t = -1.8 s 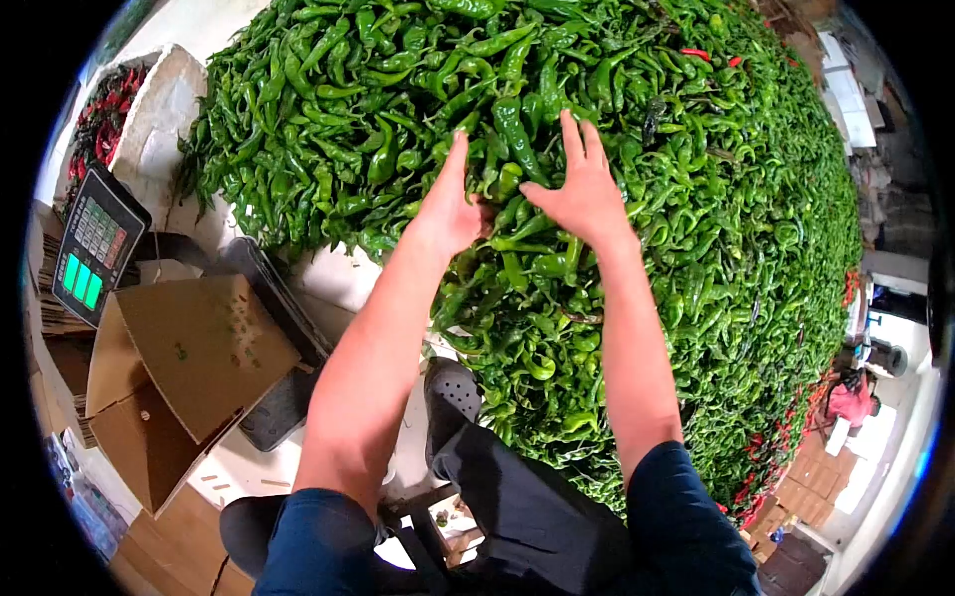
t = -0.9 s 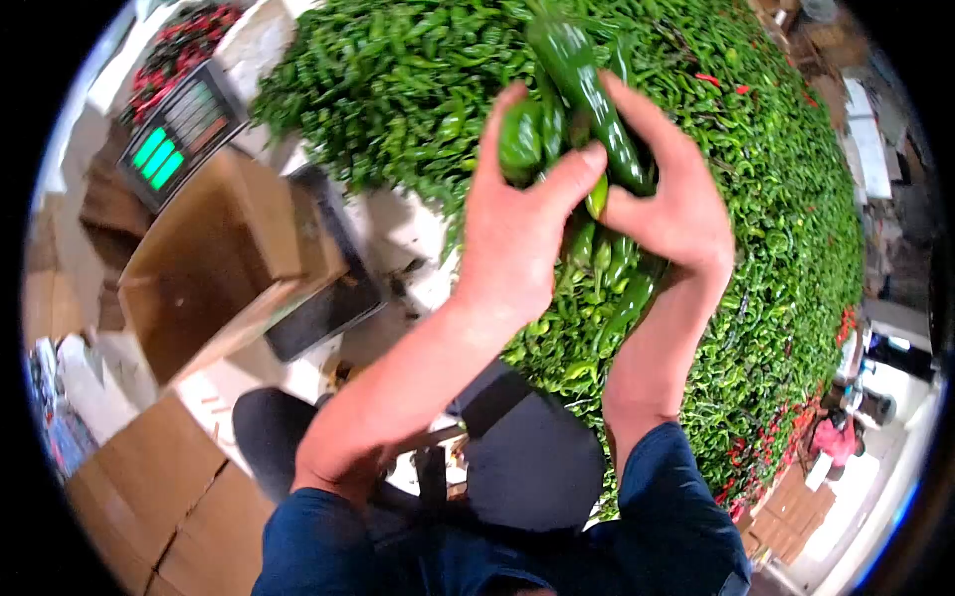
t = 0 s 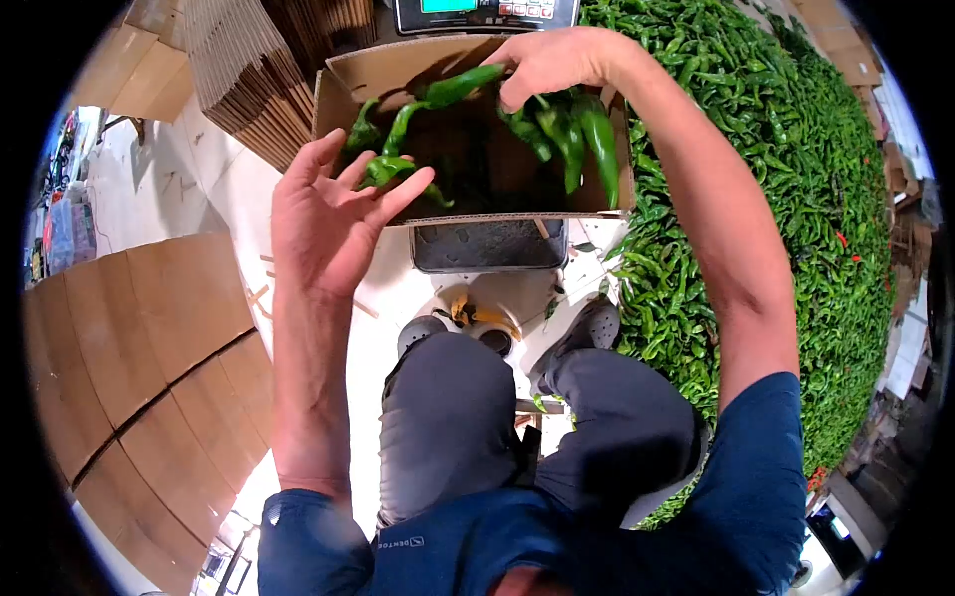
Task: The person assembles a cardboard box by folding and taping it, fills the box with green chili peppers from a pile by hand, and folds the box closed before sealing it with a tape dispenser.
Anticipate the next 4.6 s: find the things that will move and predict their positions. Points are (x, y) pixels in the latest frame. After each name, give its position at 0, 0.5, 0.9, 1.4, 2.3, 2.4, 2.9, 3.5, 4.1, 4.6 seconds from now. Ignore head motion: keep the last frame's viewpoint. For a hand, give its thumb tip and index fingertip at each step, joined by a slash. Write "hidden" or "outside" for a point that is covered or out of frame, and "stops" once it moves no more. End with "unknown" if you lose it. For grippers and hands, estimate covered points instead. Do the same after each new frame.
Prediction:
bunch of green chili peppers: (485, 131) (506, 153) hidden hidden hidden hidden hidden hidden hidden hidden
left hand: (332, 133)/(367, 123) (531, 331)/(549, 290) (688, 315)/(671, 279) (708, 247)/(711, 234) (580, 289)/(575, 294) (599, 293)/(595, 298) (609, 310)/(604, 316) (698, 248)/(667, 225) (729, 264)/(694, 232) (737, 265)/(721, 257)
right hand: (508, 110)/(474, 94) (733, 202)/(746, 188) (786, 304)/(811, 313) (791, 273)/(805, 285) (782, 292)/(794, 290) (735, 297)/(743, 281) (630, 309)/(627, 308) (788, 263)/(797, 266) (755, 292)/(786, 284) (763, 302)/(781, 277)

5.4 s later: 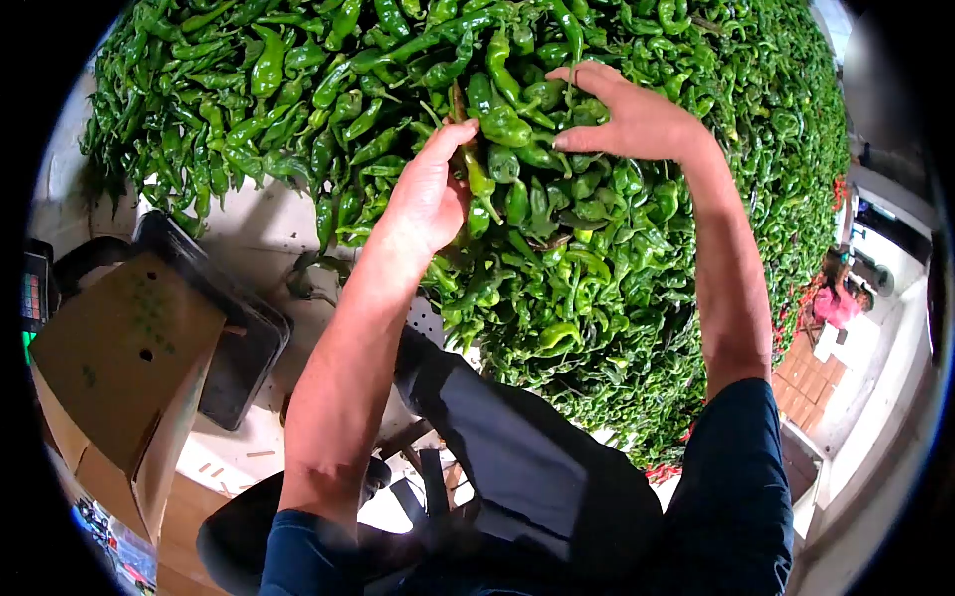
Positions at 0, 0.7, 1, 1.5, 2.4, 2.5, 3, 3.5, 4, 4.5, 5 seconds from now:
bunch of green chili peppers: (507, 137) (567, 158) (599, 182) (65, 437) (123, 449) hidden hidden hidden hidden hidden hidden
bunch of green chili peppers: hidden hidden hidden hidden hidden hidden (508, 244) (508, 244) (516, 217) (512, 198) (518, 270)
left hand: (469, 121)/(488, 116) (601, 215)/(533, 135) (616, 237)/(573, 154) unknown
right hand: (560, 149)/(553, 78) (598, 212)/(575, 130) (608, 228)/(605, 155) unknown

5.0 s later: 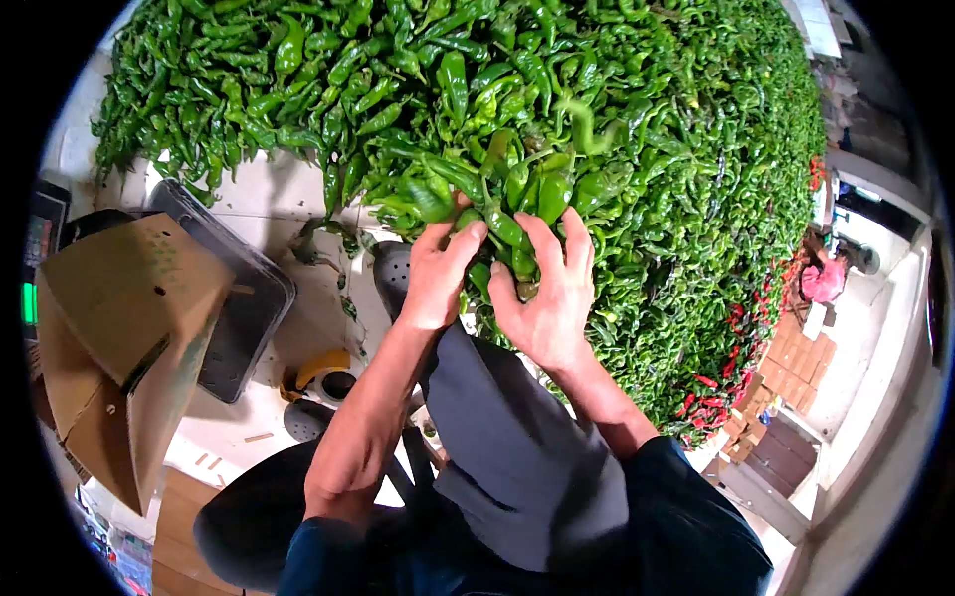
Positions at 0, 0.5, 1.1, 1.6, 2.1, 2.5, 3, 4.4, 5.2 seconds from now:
bunch of green chili peppers: (510, 194) (848, 256) (77, 421) (88, 356) (149, 340) (149, 340) (149, 340) hidden hidden
brownish shriveled chili pepper: hidden hidden hidden hidden hidden (405, 202) (405, 202) (418, 174) (526, 161)
left hand: (479, 226)/(476, 200) outside/(109, 177) unknown

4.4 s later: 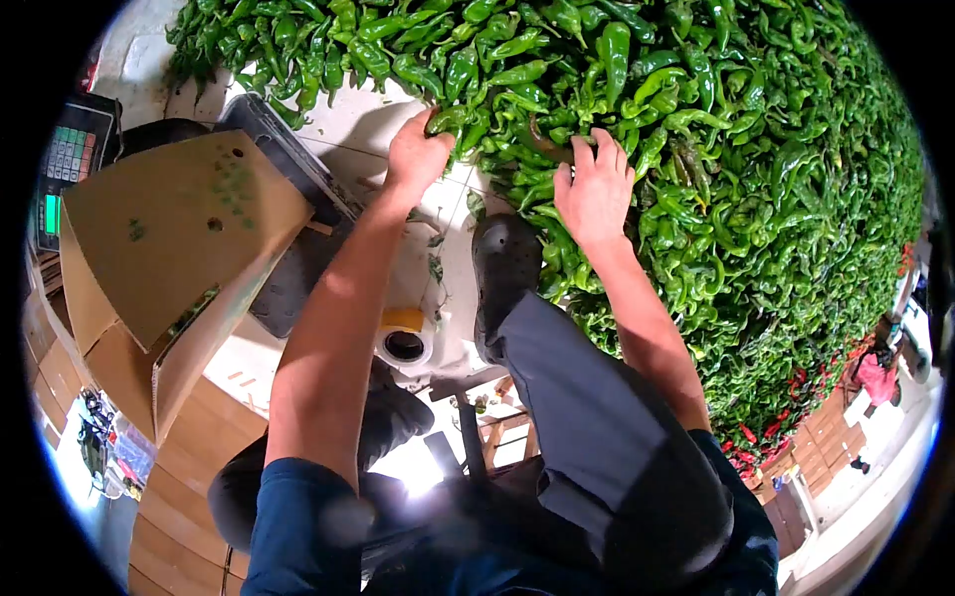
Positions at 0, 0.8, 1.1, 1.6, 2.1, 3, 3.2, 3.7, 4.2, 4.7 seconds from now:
brownish shriveled chili pepper: (552, 148) (691, 179) (690, 181) (628, 141) (417, 79) hidden hidden hidden hidden hidden
bunch of green chili peppers: hidden hidden hidden hidden hidden (587, 113) (587, 113) (607, 103) (603, 101) (600, 124)
left hand: (448, 138)/(446, 115) (509, 130)/(509, 114) (524, 135)/(519, 117) (539, 140)/(524, 122) (539, 150)/(522, 117) (539, 97)/(542, 94) (570, 94)/(557, 87) (591, 88)/(587, 85) (582, 52)/(610, 80) (583, 75)/(607, 94)
right hand: (567, 168)/(580, 136) (706, 150)/(671, 165) (710, 154)/(663, 152) (684, 119)/(611, 105) (391, 91)/(393, 92) (620, 80)/(708, 57) (597, 63)/(665, 18) (631, 101)/(654, 39) (633, 121)/(638, 49) (618, 152)/(616, 73)

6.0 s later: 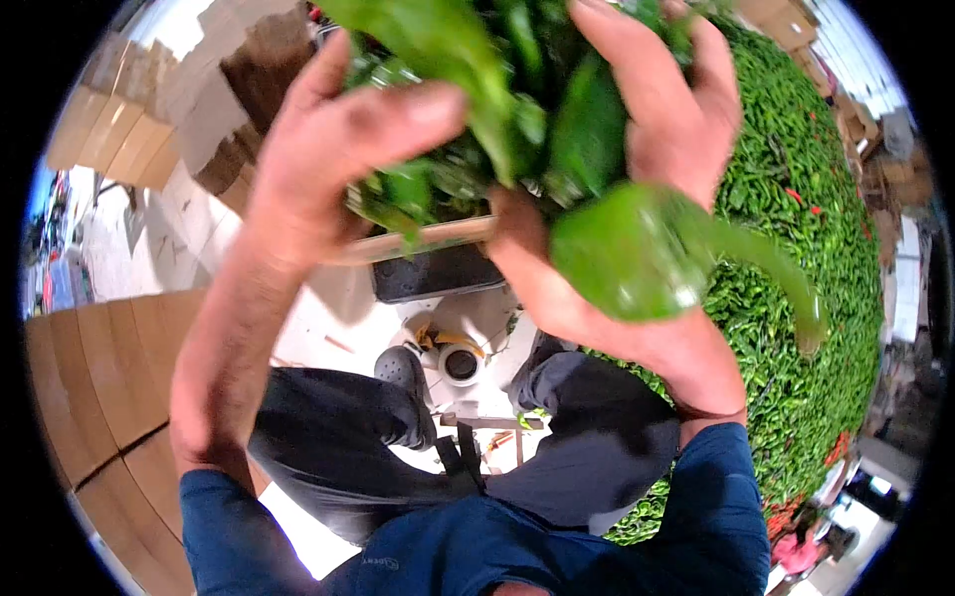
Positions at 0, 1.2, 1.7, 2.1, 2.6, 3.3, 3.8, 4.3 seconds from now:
bunch of green chili peppers: (507, 112) (392, 169) (450, 185) hidden hidden hidden hidden hidden
left hand: (429, 110)/(454, 51) (288, 139)/(292, 110) (481, 314)/(498, 292) (601, 328)/(581, 312) (623, 318)/(599, 306) (622, 313)/(591, 309) (624, 294)/(599, 311) (618, 310)/(617, 312)
right hand: (548, 180)/(592, 19) (440, 141)/(413, 95) (659, 297)/(692, 272) (648, 334)/(689, 324) (650, 340)/(682, 322) (635, 335)/(671, 316) (631, 336)/(663, 313) (613, 347)/(639, 316)

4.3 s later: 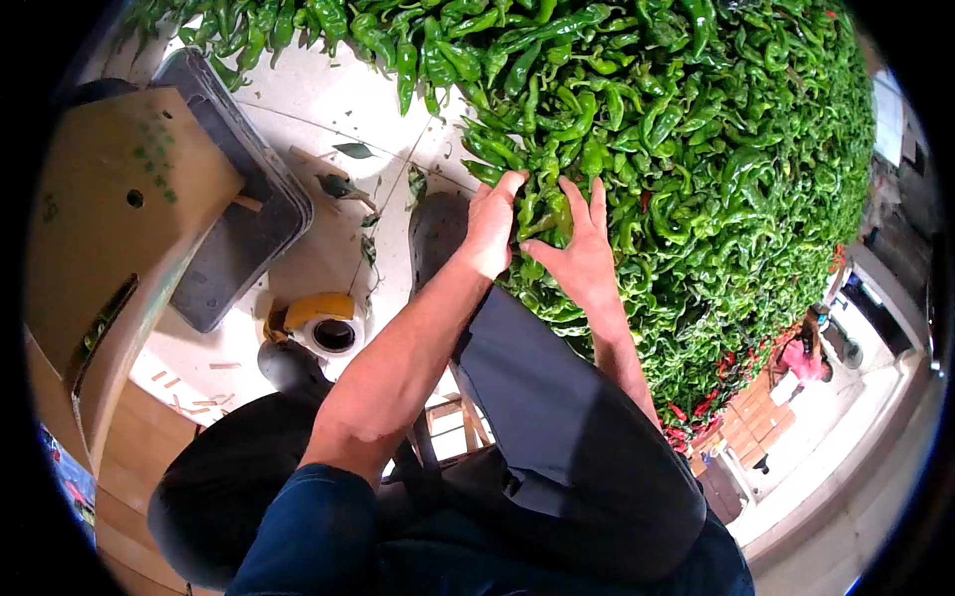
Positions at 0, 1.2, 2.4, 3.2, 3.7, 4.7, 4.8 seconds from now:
bunch of green chili peppers: (543, 201) (600, 131) (97, 261) (97, 261) (97, 261) hidden hidden
olive-green chili pepper: hidden (628, 209) hidden (121, 324) (121, 324) hidden hidden
left hand: (525, 176)/(529, 175) (636, 186)/(698, 160) unknown
right hand: (532, 247)/(569, 179) (690, 386)/(849, 302) unknown

